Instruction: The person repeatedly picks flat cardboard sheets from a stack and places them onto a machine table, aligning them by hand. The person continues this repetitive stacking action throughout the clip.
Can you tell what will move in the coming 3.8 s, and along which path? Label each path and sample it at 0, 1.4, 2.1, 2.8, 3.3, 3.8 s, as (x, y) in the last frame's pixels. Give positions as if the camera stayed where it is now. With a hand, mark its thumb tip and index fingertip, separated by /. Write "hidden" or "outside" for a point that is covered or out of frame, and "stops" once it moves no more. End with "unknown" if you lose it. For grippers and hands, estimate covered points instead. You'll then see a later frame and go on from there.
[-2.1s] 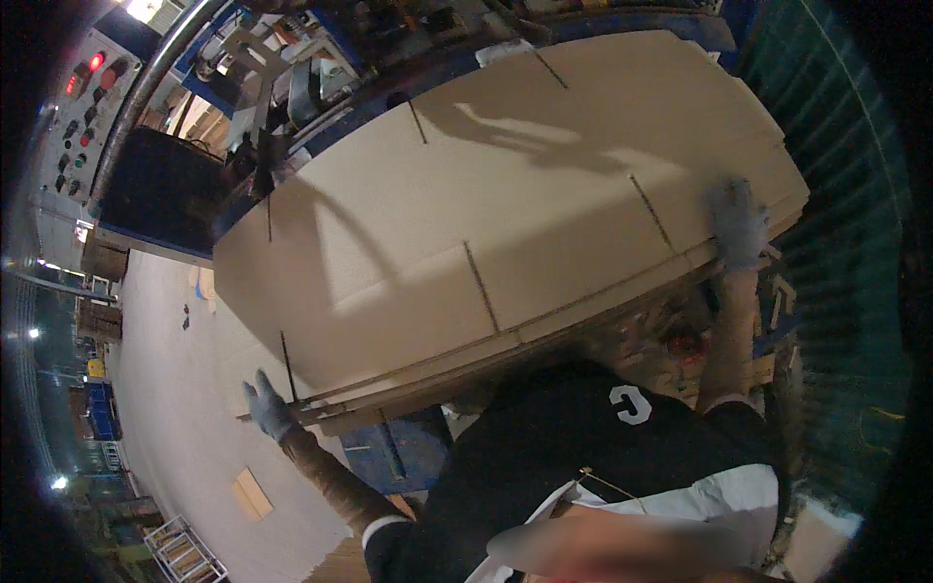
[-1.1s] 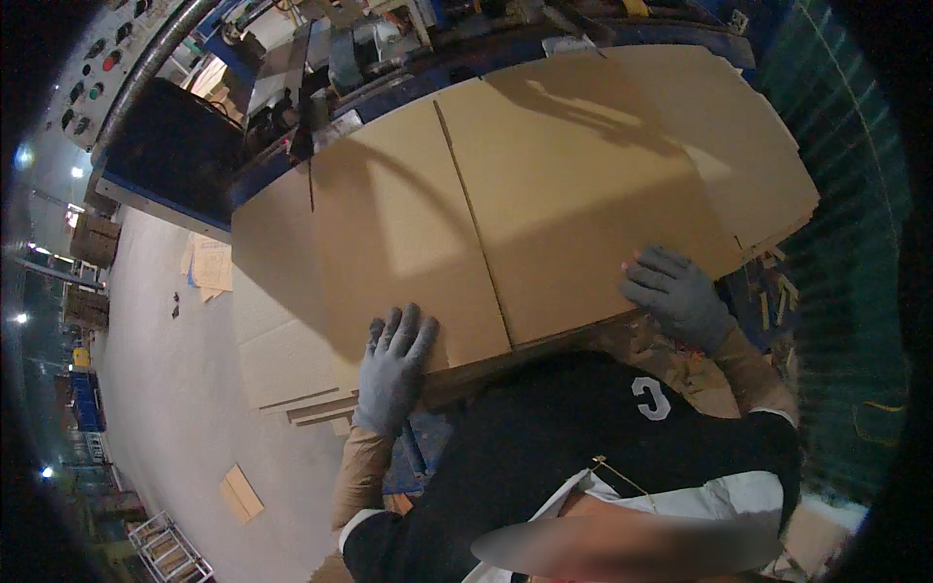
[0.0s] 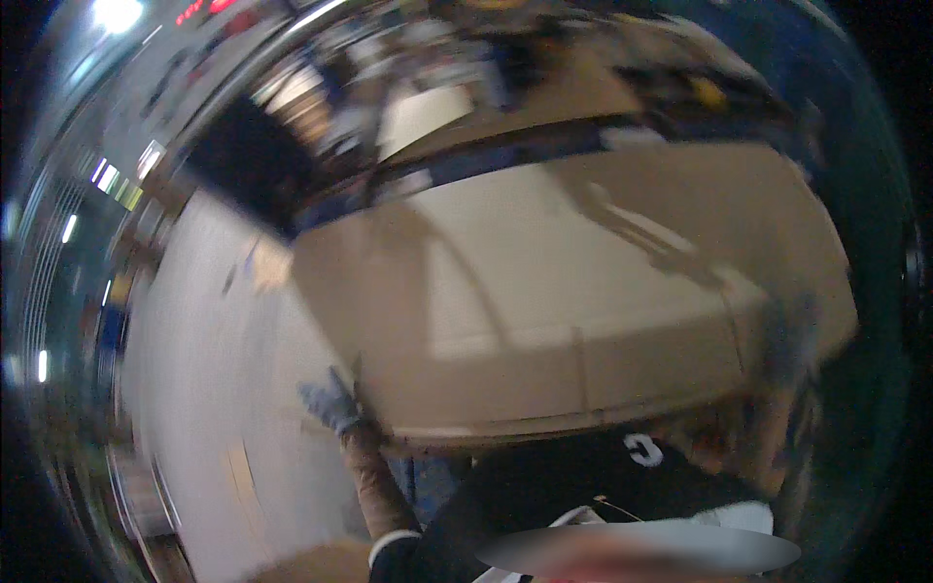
slotted brown cardboard sheet: (561, 284) (539, 303) (529, 160) hidden hidden hidden
slotted brown cardboard sheet: hidden (773, 299) (773, 299) (536, 301) (533, 288) (540, 299)
left hand: (333, 363)/(301, 385) (418, 414)/(435, 385) (402, 216)/(395, 189) (297, 371)/(277, 389) (255, 381)/(238, 378) (252, 362)/(249, 345)
right hand: (770, 317)/(779, 293) (661, 423)/(648, 401) (591, 219)/(595, 193) (808, 309)/(814, 297) (830, 284)/(839, 269) (854, 294)/(864, 289)

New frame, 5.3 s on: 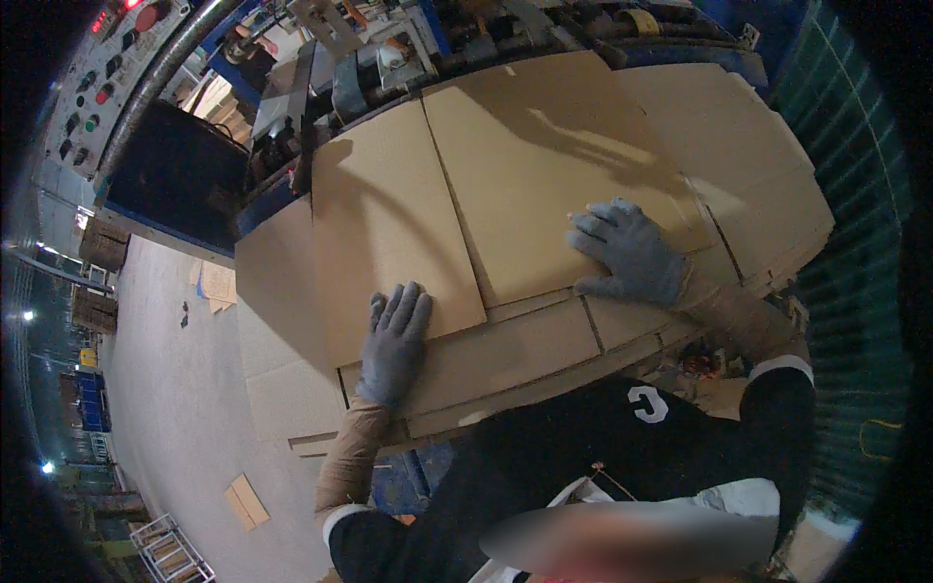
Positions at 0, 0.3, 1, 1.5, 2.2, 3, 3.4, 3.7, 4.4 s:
slotted brown cardboard sheet: (488, 197) (478, 176) (506, 29) hidden hidden hidden hidden hidden hidden
slotted brown cardboard sheet: (525, 338) (525, 338) (623, 196) (595, 200) (562, 308) (499, 232) (471, 125) (477, 93) (477, 93)
slotted brown cardboard sheet: hidden hidden hidden hidden hidden (526, 243) (526, 243) (526, 243) (507, 229)
left hand: (416, 329)/(423, 298) (390, 295)/(391, 261) (281, 306)/(262, 306) (283, 430)/(272, 441) (204, 396)/(204, 382) (390, 351)/(399, 317) (358, 216)/(358, 185) (285, 292)/(259, 301) (185, 424)/(174, 404)
right hand: (585, 289)/(582, 238) (601, 263)/(593, 203) (782, 151)/(788, 158) (821, 220)/(818, 228) (805, 209)/(810, 193) (627, 293)/(615, 251) (565, 159)/(568, 117) (686, 180)/(703, 164) (797, 207)/(804, 201)

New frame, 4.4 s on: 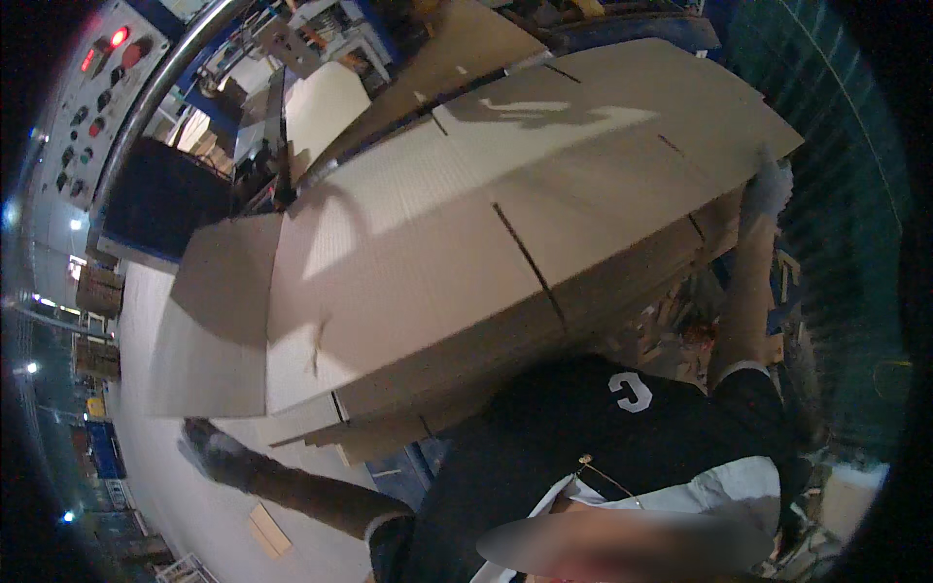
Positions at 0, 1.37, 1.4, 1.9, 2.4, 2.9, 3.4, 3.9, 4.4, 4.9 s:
slotted brown cardboard sheet: (474, 211) (416, 115) (411, 106) hidden hidden hidden hidden hidden hidden hidden
slotted brown cardboard sheet: hidden (487, 237) (487, 237) (481, 236) (483, 231) (480, 239) (471, 233) (459, 217) (432, 138) (438, 46)
left hand: (191, 439)/(181, 423) (342, 217)/(326, 186) (342, 214)/(321, 184) (273, 404)/(267, 432) (239, 416)/(227, 428) (240, 412)/(227, 397) (413, 381)/(412, 341) (404, 354)/(410, 318) (351, 254)/(344, 219) (249, 373)/(244, 401)
right hand: (761, 152)/(768, 145) (528, 146)/(526, 113) (524, 140)/(524, 109) (751, 205)/(749, 185) (748, 165)/(754, 148) (788, 149)/(787, 128) (643, 291)/(621, 277) (619, 278)/(601, 250) (558, 173)/(549, 138) (738, 154)/(735, 149)

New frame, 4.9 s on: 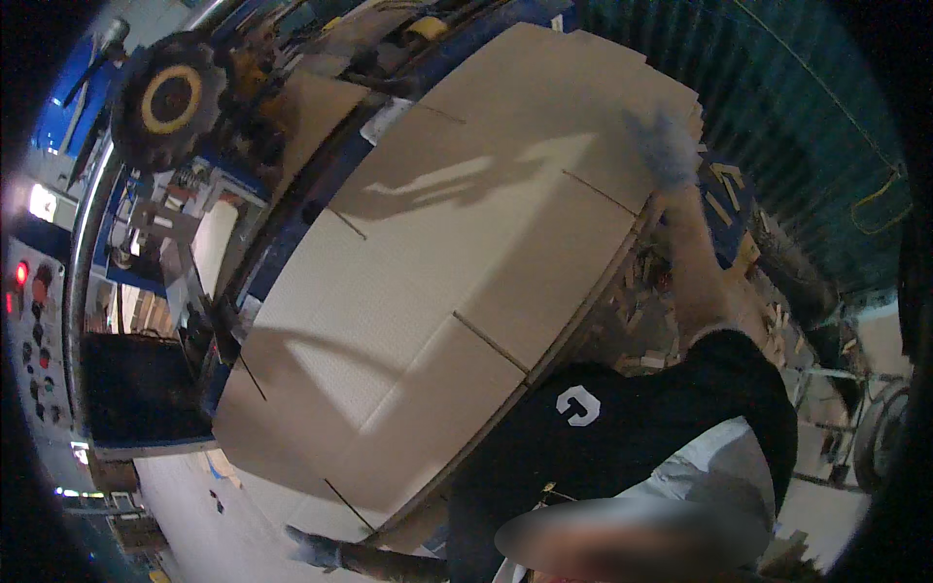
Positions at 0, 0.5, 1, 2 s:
slotted brown cardboard sheet: (430, 277) (420, 303) (397, 317) (368, 278)
left hand: (279, 515)/(287, 538) (318, 567)/(307, 576) (223, 571)/(219, 550) (369, 433)/(360, 404)
right hand: (631, 111)/(627, 106) (642, 86)/(651, 76) (663, 88)/(660, 74) (521, 246)/(488, 217)

